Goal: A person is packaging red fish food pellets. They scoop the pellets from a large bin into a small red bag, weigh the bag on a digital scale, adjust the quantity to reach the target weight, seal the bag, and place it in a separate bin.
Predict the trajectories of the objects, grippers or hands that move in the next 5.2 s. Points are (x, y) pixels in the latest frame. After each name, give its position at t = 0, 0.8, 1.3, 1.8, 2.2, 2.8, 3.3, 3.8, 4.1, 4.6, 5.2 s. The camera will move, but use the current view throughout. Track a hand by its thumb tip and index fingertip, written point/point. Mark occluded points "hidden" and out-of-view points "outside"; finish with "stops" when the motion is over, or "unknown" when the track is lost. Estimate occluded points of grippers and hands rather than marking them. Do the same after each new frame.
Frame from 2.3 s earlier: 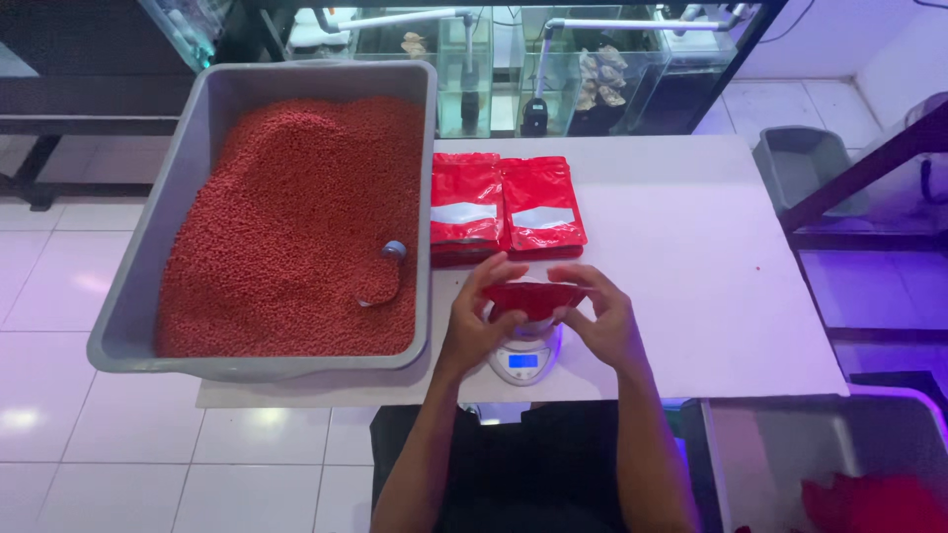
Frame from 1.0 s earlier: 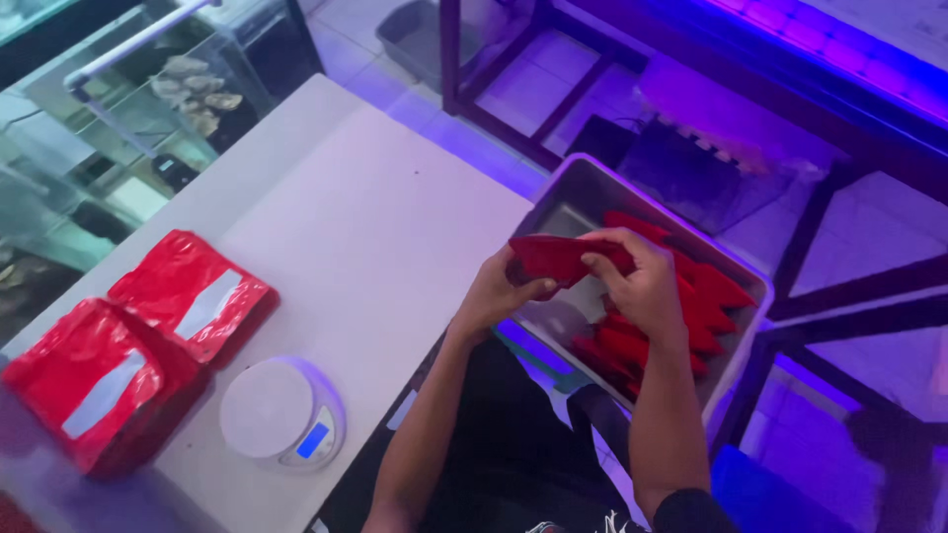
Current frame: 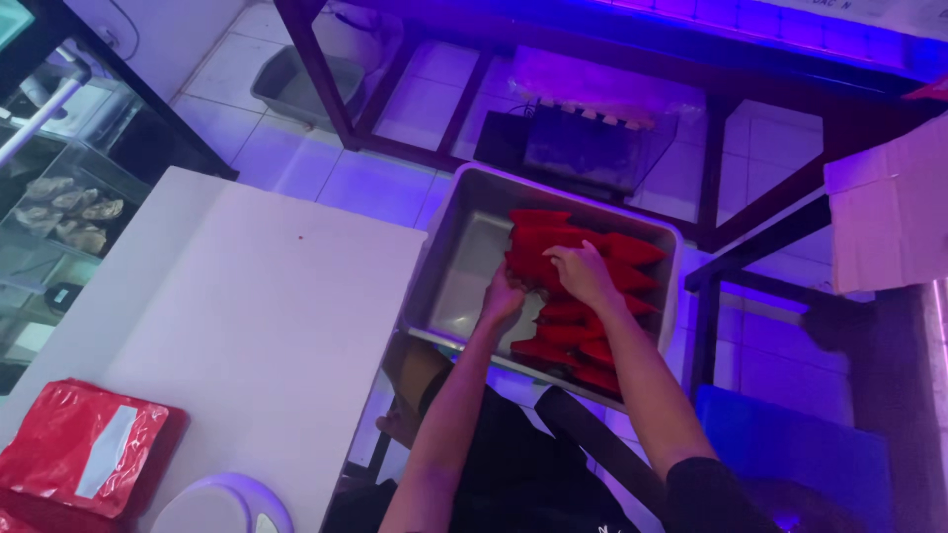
red stand-up pouch: (89, 444) (89, 444) (89, 444) (89, 444) (89, 444) (43, 472) (168, 467) outside outside outside outside
left hand: (527, 289)/(516, 258) (484, 272)/(471, 244) (283, 403)/(265, 378) outside outside outside outside outside outside outside outside
right hand: (553, 260)/(543, 255) (494, 299)/(505, 250) (319, 393)/(300, 365) (141, 473)/(99, 466) (132, 477)/(109, 468) (107, 460)/(96, 464) (159, 391)/(150, 374) outside outside outside outside

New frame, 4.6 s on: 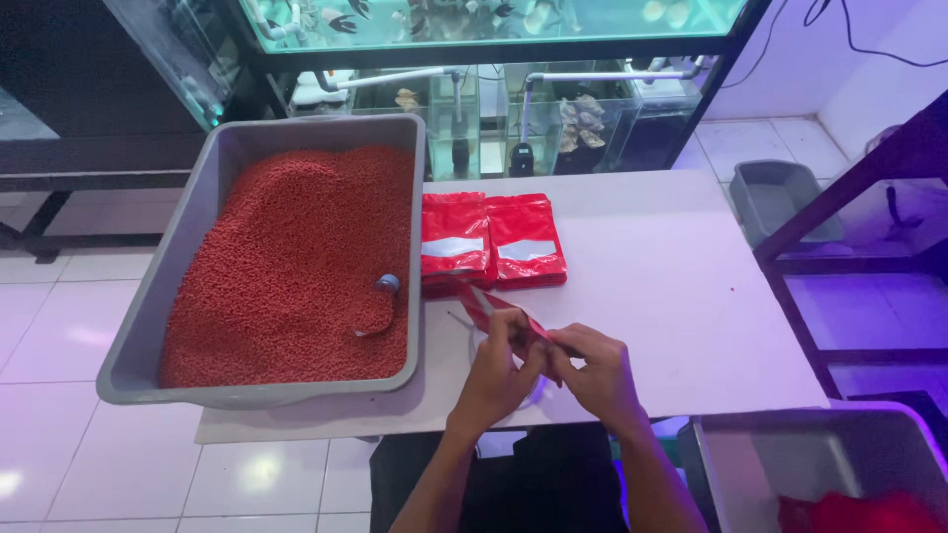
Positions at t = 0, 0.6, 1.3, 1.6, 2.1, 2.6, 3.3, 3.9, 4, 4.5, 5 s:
red stand-up pouch: (501, 318) (520, 301) (537, 281) (545, 293) (541, 305) (533, 289) (330, 291) (286, 294) (284, 293) (252, 302) (263, 301)
clear plastic bottle scoop with blue cap: (376, 306) (376, 306) (376, 306) (376, 306) (376, 306) (376, 306) (375, 306) (374, 306) (377, 305) (341, 212) (289, 228)
left hand: (542, 345)/(530, 326) (540, 343)/(533, 289) (574, 330)/(567, 292) (491, 277)/(466, 249) (493, 289)/(485, 280) (447, 295)/(441, 279) (371, 303)/(344, 258) (323, 313)/(251, 257) (320, 315)/(249, 259) (299, 304)/(215, 260) (310, 306)/(227, 261)
right hand: (552, 345)/(539, 338) (575, 335)/(568, 350) (570, 363)/(595, 291) (587, 383)/(599, 310) (570, 359)/(567, 328) (596, 318)/(588, 307) (394, 329)/(385, 308) (399, 292)/(387, 279) (404, 292)/(389, 279) (368, 215)/(347, 195) (317, 218)/(295, 217)

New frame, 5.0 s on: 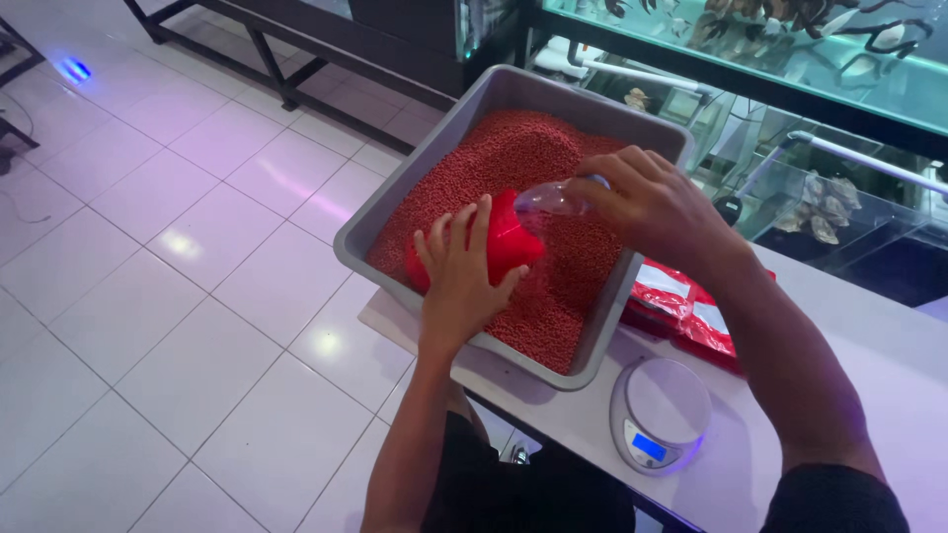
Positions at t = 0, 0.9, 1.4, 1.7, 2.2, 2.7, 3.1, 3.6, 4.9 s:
clear plastic bottle scoop with blue cap: (560, 197) (537, 308) (593, 197) (557, 187) (551, 285) (569, 253) (576, 202) (579, 213) (557, 203)
right hand: (589, 201)/(572, 191) (560, 323)/(566, 308) (620, 220)/(616, 180) (599, 206)/(581, 182) (580, 271)/(569, 270) (592, 253)/(589, 244) (602, 225)/(598, 182) (615, 217)/(588, 206) (593, 219)/(576, 189)

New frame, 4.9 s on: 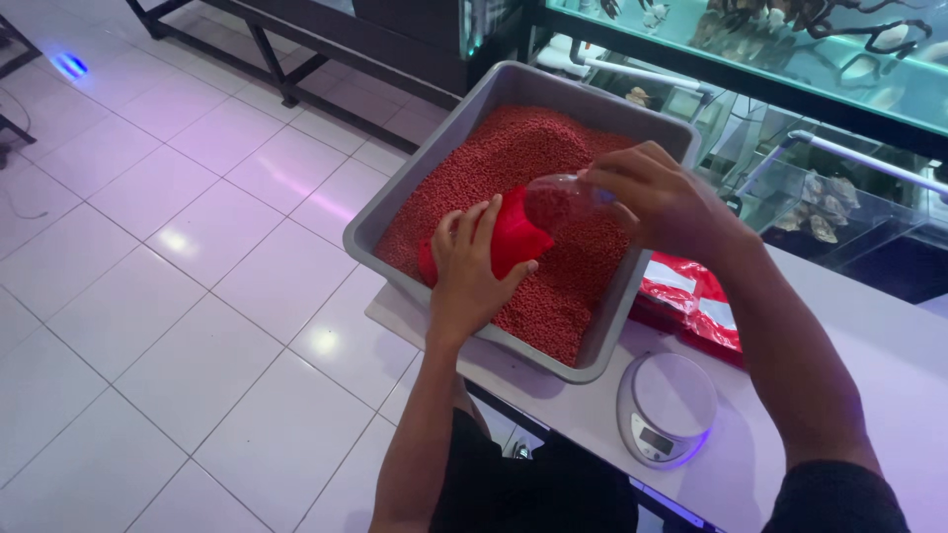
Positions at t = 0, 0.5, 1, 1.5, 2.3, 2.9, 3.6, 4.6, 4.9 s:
clear plastic bottle scoop with blue cap: (566, 197) (565, 242) (556, 285) (587, 191) (549, 243) (580, 229) (571, 153) (587, 212) (569, 189)
right hand: (601, 213)/(585, 183) (602, 247)/(584, 238) (574, 285)/(575, 280) (613, 206)/(609, 174) (560, 254)/(547, 247) (599, 230)/(595, 214) (613, 177)/(595, 151) (613, 220)/(608, 195) (597, 211)/(598, 172)

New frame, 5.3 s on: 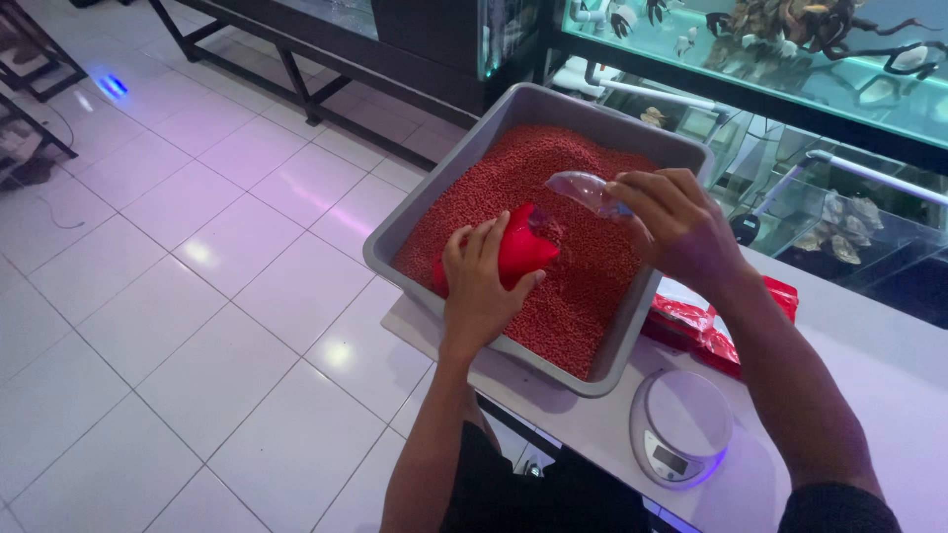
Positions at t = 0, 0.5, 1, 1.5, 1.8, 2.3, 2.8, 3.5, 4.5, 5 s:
red stand-up pouch: (505, 252) (505, 253) (507, 251) (505, 250) (502, 250) (498, 249) (497, 243) (497, 248) (537, 248) (663, 289)
clear plastic bottle scoop with blue cap: (587, 192) (571, 326) (602, 263) (569, 217) (588, 187) (565, 316) (584, 233) (568, 181) hidden hidden
left hand: (543, 277)/(506, 217) (543, 275)/(506, 216) (542, 273)/(507, 215) (542, 274)/(505, 216) (536, 270)/(499, 215) (535, 264)/(493, 212) (528, 261)/(484, 210) (533, 268)/(492, 216) (583, 282)/(498, 217) (617, 270)/(616, 255)
right hand: (625, 215)/(610, 191) (602, 334)/(589, 326) (625, 261)/(616, 247) (599, 240)/(594, 209) (625, 210)/(613, 184) (573, 322)/(583, 314) (625, 226)/(605, 217) (612, 205)/(595, 182) (557, 294)/(546, 245) (689, 311)/(686, 339)

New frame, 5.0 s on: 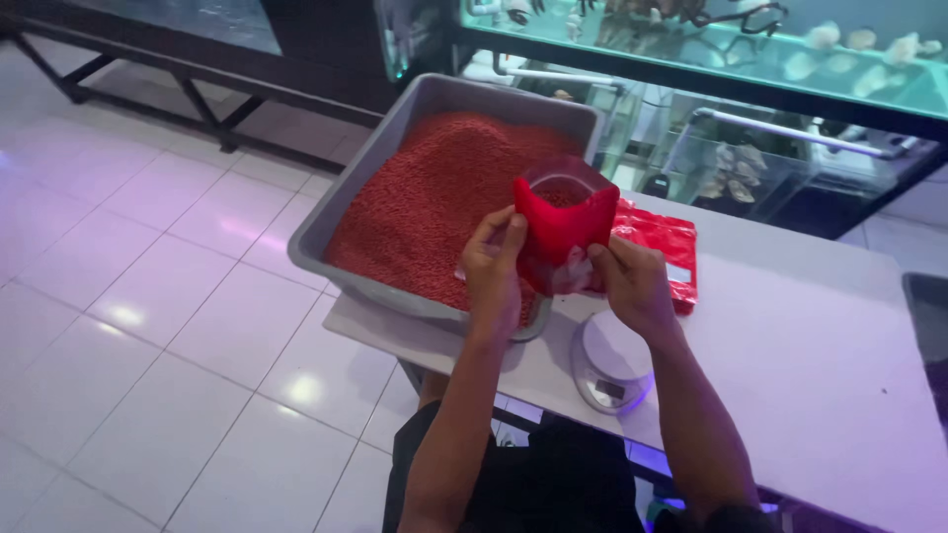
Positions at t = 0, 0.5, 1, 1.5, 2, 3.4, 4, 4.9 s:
red stand-up pouch: (564, 230) (711, 291) (755, 370) (755, 388) (765, 385) (659, 322) (655, 321) (613, 270)
left hand: (520, 218)/(519, 206) (651, 263)/(653, 257) (714, 337)/(716, 332) (713, 348)/(738, 341) (740, 361)/(770, 361) (638, 334)/(627, 284) (653, 359)/(633, 297) (594, 279)/(576, 250)
right hand: (591, 246)/(594, 272) (740, 309)/(722, 321) (783, 391)/(760, 397) (820, 435)/(800, 392) (788, 408)/(751, 386) (674, 359)/(680, 326) (673, 355)/(667, 342) (639, 327)/(704, 276)

